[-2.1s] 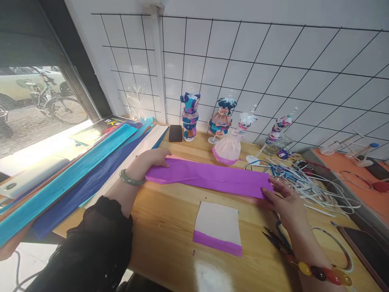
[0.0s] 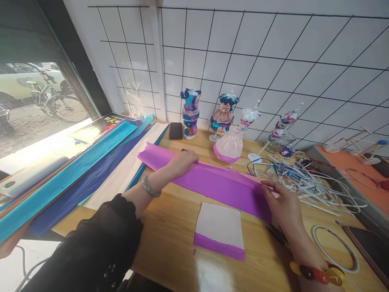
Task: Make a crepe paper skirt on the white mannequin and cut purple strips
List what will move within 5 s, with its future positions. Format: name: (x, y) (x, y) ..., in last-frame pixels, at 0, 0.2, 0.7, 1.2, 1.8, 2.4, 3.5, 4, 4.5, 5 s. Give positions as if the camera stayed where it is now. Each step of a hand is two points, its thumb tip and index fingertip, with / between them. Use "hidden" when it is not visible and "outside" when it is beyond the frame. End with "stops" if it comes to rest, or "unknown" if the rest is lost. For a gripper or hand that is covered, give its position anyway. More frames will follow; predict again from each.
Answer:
long purple crepe paper sheet: (205, 180) (206, 180) (204, 182) (206, 195) (203, 196) (206, 189) (208, 182) (210, 184) (207, 181) (205, 184)
left hand: (196, 162)/(197, 164) (195, 161)/(195, 161) (189, 168)/(188, 169) (196, 202)/(192, 195) (184, 167)/(186, 165) (187, 155)/(188, 157) (201, 208)/(200, 200) (201, 201)/(200, 199) (199, 202)/(196, 197) (198, 189)/(192, 187)
right hand: (263, 187)/(261, 184) (264, 187)/(261, 185) (264, 191)/(261, 187) (261, 198)/(254, 199) (259, 195)/(256, 193) (269, 185)/(267, 183) (237, 217)/(240, 217) (237, 217)/(240, 219) (243, 211)/(248, 218) (254, 203)/(262, 214)

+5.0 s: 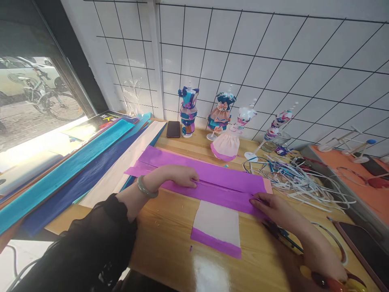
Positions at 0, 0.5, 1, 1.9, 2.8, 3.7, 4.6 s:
left hand: (195, 187)/(189, 185) (193, 181)/(187, 182) (192, 179)/(185, 180) (192, 178)/(183, 178) (193, 178)/(184, 179) (194, 174)/(183, 177) (194, 175)/(183, 176)
right hand: (250, 200)/(257, 211) (254, 196)/(264, 207) (255, 194)/(262, 205) (259, 194)/(262, 204) (262, 194)/(266, 205) (266, 195)/(266, 203) (215, 206)/(215, 192)

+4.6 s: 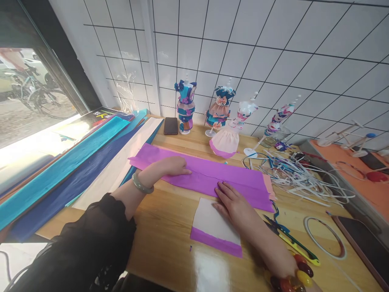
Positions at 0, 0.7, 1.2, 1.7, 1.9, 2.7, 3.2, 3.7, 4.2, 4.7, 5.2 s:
left hand: (193, 173)/(181, 174) (156, 163)/(158, 160) (150, 158)/(146, 159) (149, 160)/(140, 160) (150, 160)/(141, 160) (198, 212)/(207, 185) stops
right hand: (214, 204)/(215, 189) (214, 205)/(214, 191) (215, 204)/(215, 190) (214, 206)/(212, 193) (215, 206)/(212, 193) (215, 205)/(212, 194) (209, 210)/(211, 188) (217, 206)/(221, 187) (209, 209)/(212, 187) (205, 210)/(207, 187) (209, 205)/(214, 185)

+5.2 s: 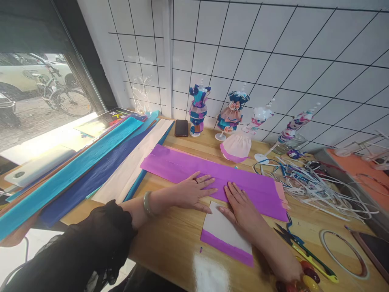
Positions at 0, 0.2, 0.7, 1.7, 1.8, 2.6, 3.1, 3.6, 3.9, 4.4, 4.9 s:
right hand: (219, 208)/(224, 188) (219, 209)/(223, 188) (219, 213)/(220, 189) (215, 215)/(214, 192) (215, 216)/(214, 193) (215, 216)/(214, 193) (215, 217)/(215, 193) (215, 216)/(215, 193) (214, 216)/(214, 193) (220, 214)/(221, 190) (226, 208)/(229, 187)

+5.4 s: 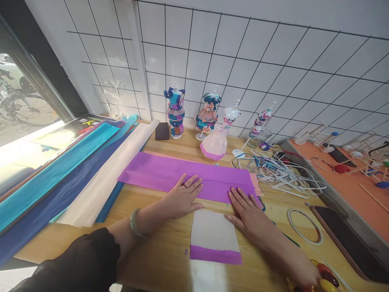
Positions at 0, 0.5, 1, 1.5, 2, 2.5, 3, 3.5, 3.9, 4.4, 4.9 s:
long purple crepe paper sheet: (188, 174) (188, 175) (188, 175) (188, 175) (188, 174) (188, 175) (189, 177) (190, 178) (189, 176) (192, 180) (191, 182)
right hand: (227, 216)/(227, 193) (242, 218)/(246, 197) (242, 213)/(245, 195) (248, 208)/(255, 195) (206, 214)/(212, 192) (238, 212)/(246, 197) (242, 229)/(241, 205) (208, 224)/(213, 199) (237, 221)/(243, 202) (208, 207)/(212, 188) (209, 210)/(210, 189)

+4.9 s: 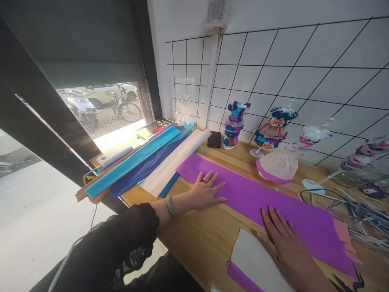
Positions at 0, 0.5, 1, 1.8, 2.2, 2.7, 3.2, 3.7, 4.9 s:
long purple crepe paper sheet: (244, 195) (246, 196) (246, 195) (250, 194) (250, 194) (244, 191) (245, 190) (249, 195) (219, 188)
peach crepe paper strip: (343, 236) (343, 236) (343, 236) (343, 236) (343, 236) (343, 236) (343, 236) (340, 229) hidden
yellow and black thread snips: (344, 285) (344, 285) (344, 285) (344, 285) (344, 285) outside outside (374, 261) (307, 213)
left hand: (226, 202)/(226, 183) (197, 172)/(195, 160) (201, 186)/(202, 178) (197, 182)/(197, 173) (219, 186)/(213, 182) (298, 226)/(287, 212) (297, 217)/(291, 206) (240, 178)/(233, 172) (226, 169)/(224, 164)
right hand: (258, 235)/(262, 212) (257, 235)/(261, 212) (257, 236)/(261, 212) (277, 240)/(288, 223) (343, 267)/(333, 243) outside outside (343, 251)/(343, 236) (292, 210)/(288, 201)

